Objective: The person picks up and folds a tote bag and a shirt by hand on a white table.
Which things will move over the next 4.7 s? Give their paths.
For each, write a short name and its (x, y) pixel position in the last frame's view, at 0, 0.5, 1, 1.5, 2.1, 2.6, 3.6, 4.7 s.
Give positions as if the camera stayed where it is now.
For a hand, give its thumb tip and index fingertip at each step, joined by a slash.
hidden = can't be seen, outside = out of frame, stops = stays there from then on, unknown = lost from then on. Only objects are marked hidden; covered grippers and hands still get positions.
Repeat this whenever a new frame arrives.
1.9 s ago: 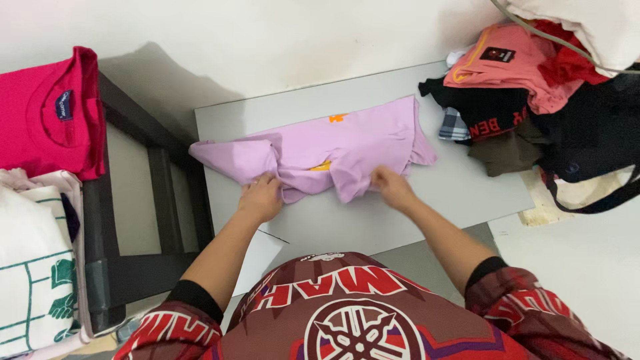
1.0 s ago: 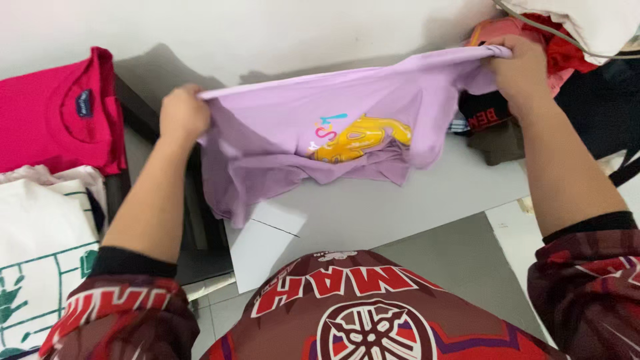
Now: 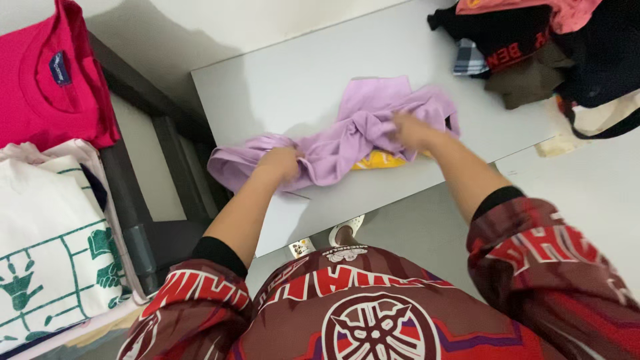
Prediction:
lilac T-shirt with LA logo: (340, 145) (366, 225) (348, 162) (344, 157) (340, 139) (339, 129) stops
left hand: (294, 169)/(300, 160) (312, 213)/(310, 215) (184, 84)/(194, 71) (186, 113)/(188, 108) (314, 100)/(307, 94) (338, 73)/(338, 73) (349, 116)/(336, 87) (347, 111)/(331, 85)
right hand: (393, 137)/(388, 124) (442, 183)/(431, 177) (517, 60)/(513, 50) (429, 53)/(447, 28) (384, 109)/(386, 87) (368, 82)/(368, 72) (389, 77)/(396, 53) (380, 89)/(380, 70)

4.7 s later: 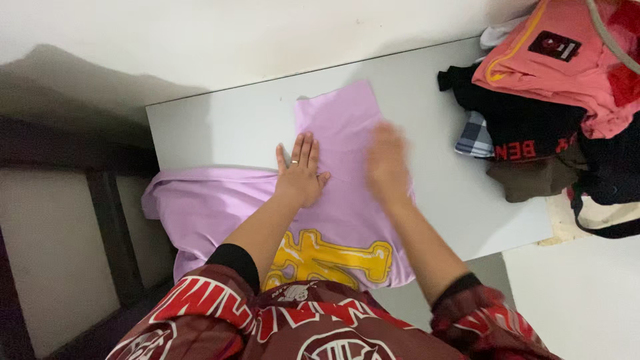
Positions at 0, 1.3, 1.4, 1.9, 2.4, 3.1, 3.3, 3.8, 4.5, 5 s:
left hand: (328, 175)/(314, 142) (322, 144)/(293, 113) (322, 145)/(294, 113) (323, 144)/(295, 113) (316, 142)/(295, 112) (314, 139)/(294, 112) (337, 143)/(327, 119) (311, 131)/(302, 103) (309, 132)/(302, 104) (309, 202)/(318, 182)
right hand: (367, 159)/(371, 137) (357, 125)/(371, 110) (357, 119)/(365, 110) (365, 144)/(360, 147) (327, 144)/(323, 121) (373, 153)/(375, 129) (379, 145)/(382, 122) (375, 142)/(384, 119) (342, 167)/(351, 141) (373, 205)/(385, 179)

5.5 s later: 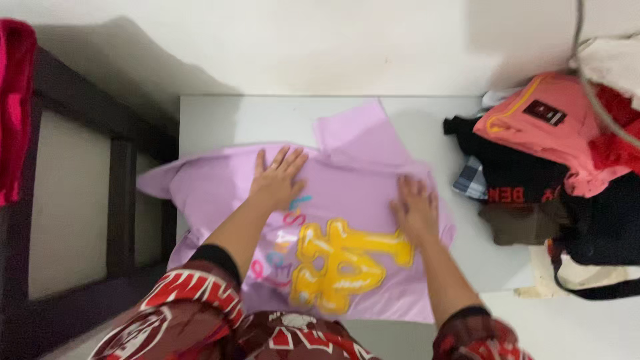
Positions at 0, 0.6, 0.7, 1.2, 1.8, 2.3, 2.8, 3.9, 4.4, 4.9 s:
lilac T-shirt with LA logo: (315, 218) (311, 217) (311, 217) (311, 217) (311, 217) (311, 217) (311, 217) (297, 237) (298, 80) (312, 115)
left hand: (300, 181)/(303, 153) (261, 200)/(247, 170) (260, 199)/(246, 169) (260, 200)/(246, 171) (256, 199)/(243, 168) (255, 196)/(242, 165) (255, 195)/(244, 165) (185, 193)/(178, 194) outside (148, 136)/(161, 111)
right hand: (393, 198)/(403, 173) (398, 198)/(411, 176) (401, 191)/(417, 171) (353, 171)/(358, 149) (369, 179)/(374, 159) (318, 222)/(316, 200) (294, 207)/(291, 186) (419, 203)/(427, 199) outside (494, 172)/(489, 167)

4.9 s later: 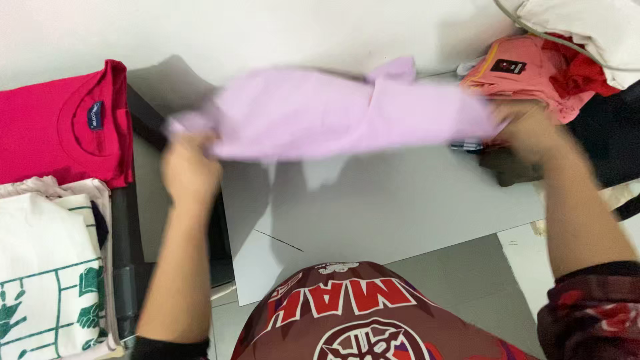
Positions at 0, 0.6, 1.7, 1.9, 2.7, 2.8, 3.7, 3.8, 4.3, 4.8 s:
lilac T-shirt with LA logo: (335, 115) (324, 156) (331, 169) (337, 183) stops
left hand: (205, 159)/(212, 137) (246, 237)/(250, 231) (271, 252)/(281, 251) (272, 264)/(278, 266) (319, 227)/(309, 200) (319, 227)/(305, 199) (319, 225)/(304, 197) (321, 223)/(305, 195) (254, 216)/(220, 209) (351, 206)/(342, 181)
right hand: (494, 134)/(489, 131) (428, 189)/(434, 183) (467, 254)/(461, 245) (477, 279)/(463, 269) (351, 247)/(349, 222) (384, 235)/(386, 215) (412, 213)/(416, 202) (351, 234)/(345, 216) (438, 199)/(447, 180) (438, 199)/(446, 179)

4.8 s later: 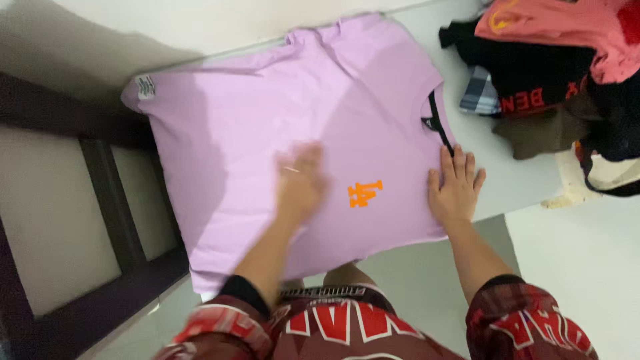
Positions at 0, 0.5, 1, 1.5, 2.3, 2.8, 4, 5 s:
lilac T-shirt with LA logo: (302, 155) (302, 155) (302, 155) (302, 155) (302, 155) (302, 155) (305, 153) (301, 182)
left hand: (325, 180)/(316, 148) (251, 166)/(228, 140) (250, 170)/(227, 141) (249, 165)/(224, 137) (249, 173)/(222, 143) (247, 172)/(219, 142) (249, 177)/(222, 148) (235, 153)/(200, 129)
right hand: (432, 171)/(445, 147) (313, 194)/(307, 168) (386, 122)/(411, 99) (412, 154)/(429, 131) (365, 194)/(384, 171) (416, 173)/(439, 157) (388, 84)/(403, 50) (417, 103)/(431, 77)

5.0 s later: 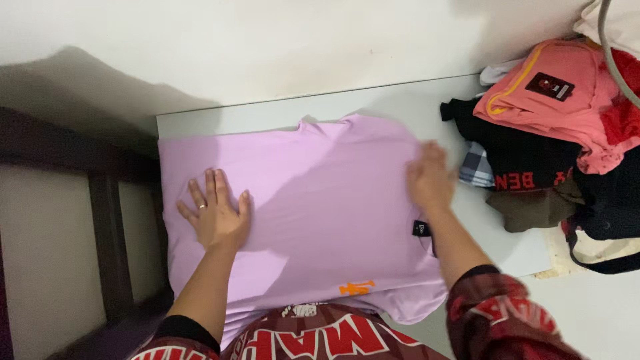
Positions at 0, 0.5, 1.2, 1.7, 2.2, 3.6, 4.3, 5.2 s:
left hand: (244, 194)/(215, 170) (243, 199)/(215, 174) (241, 172)/(230, 145) (249, 223)/(240, 193) (290, 247)/(283, 218) (273, 243)/(272, 214) (268, 211)/(261, 184) (229, 195)/(211, 170)
right hand: (412, 164)/(425, 142) (364, 162)/(372, 137) (387, 168)/(397, 143) (351, 212)/(354, 187) (309, 251)/(311, 223) (313, 236)/(308, 214) (401, 205)/(414, 184) (370, 169)/(370, 158)

